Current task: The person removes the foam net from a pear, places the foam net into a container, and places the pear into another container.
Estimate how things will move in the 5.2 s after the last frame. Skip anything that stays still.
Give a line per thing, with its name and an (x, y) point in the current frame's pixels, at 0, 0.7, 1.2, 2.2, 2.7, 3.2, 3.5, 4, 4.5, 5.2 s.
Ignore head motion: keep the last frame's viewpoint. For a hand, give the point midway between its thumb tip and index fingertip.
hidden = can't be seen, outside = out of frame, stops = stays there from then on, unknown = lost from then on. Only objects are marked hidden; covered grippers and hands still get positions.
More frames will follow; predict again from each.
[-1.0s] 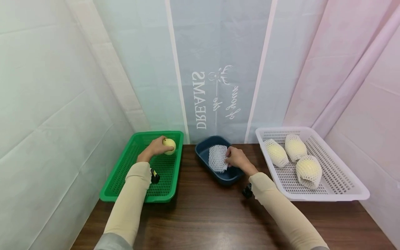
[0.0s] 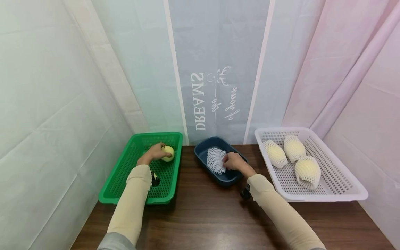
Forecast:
left hand: (170, 150) (170, 152) (170, 150) (173, 141) (177, 139) (185, 139) (191, 139) (199, 138) (210, 143) (226, 148)
right hand: (226, 166) (224, 164) (225, 162) (227, 156) (228, 154) (231, 152) (234, 148) (241, 143) (247, 141) (257, 138)

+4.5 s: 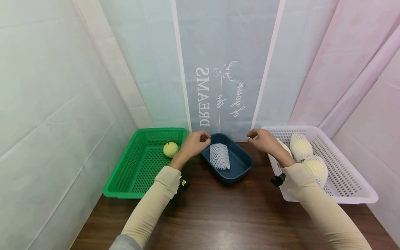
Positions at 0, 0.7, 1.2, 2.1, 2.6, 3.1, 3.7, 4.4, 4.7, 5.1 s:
white foam net: (285, 149) (285, 149) (285, 149) (285, 149) (285, 149) (285, 149) (280, 155) stops
left hand: (214, 140) (231, 146) (241, 152) (259, 162) (268, 168) (278, 174) (284, 177) stops
right hand: (252, 139) (262, 136) (269, 135) (277, 139) (281, 142) (284, 145) (283, 149) (283, 150) stops

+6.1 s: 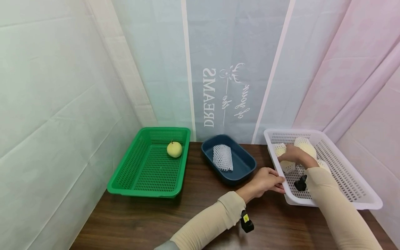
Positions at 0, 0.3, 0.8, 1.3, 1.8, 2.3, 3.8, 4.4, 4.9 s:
yellow pear: (284, 156) (285, 155) (286, 154) (288, 152) (289, 151) (289, 149) (285, 143) (279, 143) (271, 142)
white foam net: (285, 158) (285, 157) (287, 156) (289, 154) (290, 153) (289, 152) (286, 147) (279, 147) (271, 146)
left hand: (289, 180) (290, 181) (290, 181) (290, 181) (290, 181) (290, 180) (274, 160) (265, 150) (260, 145)

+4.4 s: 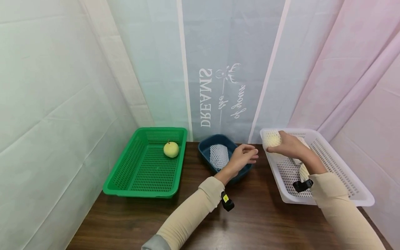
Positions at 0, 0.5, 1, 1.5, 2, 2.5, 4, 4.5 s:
yellow pear: (274, 142) (267, 142) (261, 143) (255, 144) (250, 144) (247, 145) (234, 150) (230, 152)
white foam net: (275, 147) (267, 146) (261, 147) (255, 147) (250, 147) (246, 147) (233, 152) (230, 154)
left hand: (261, 150) (256, 145) (252, 141) (249, 140) (245, 140) (242, 142) (232, 148) (228, 151)
right hand: (277, 142) (268, 142) (262, 144) (258, 143) (252, 142) (248, 144) (239, 151) (237, 154)

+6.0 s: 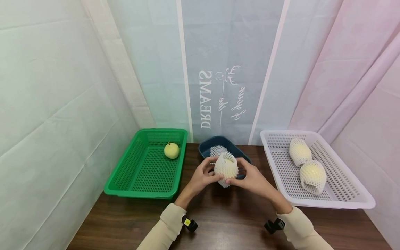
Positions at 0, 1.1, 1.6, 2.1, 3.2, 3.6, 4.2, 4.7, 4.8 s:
yellow pear: (226, 168) (223, 180) (222, 184) (220, 188) (219, 195) stops
white foam net: (226, 169) (222, 181) (222, 184) (220, 189) (219, 197) stops
left hand: (225, 167) (223, 180) (222, 183) (222, 188) (221, 195) (223, 194) (227, 190) stops
right hand: (232, 171) (228, 183) (228, 187) (226, 192) (224, 198) stops

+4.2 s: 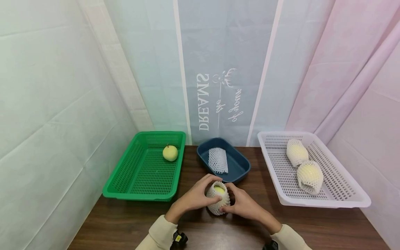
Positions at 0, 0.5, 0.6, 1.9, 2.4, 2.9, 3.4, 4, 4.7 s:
left hand: (225, 191) (225, 187) (225, 188) (222, 202) (223, 204) (221, 202) (220, 202) (219, 199) (218, 196)
right hand: (222, 200) (223, 200) (222, 200) (223, 201) (228, 203) (228, 203) (231, 205) (230, 201) (225, 197)

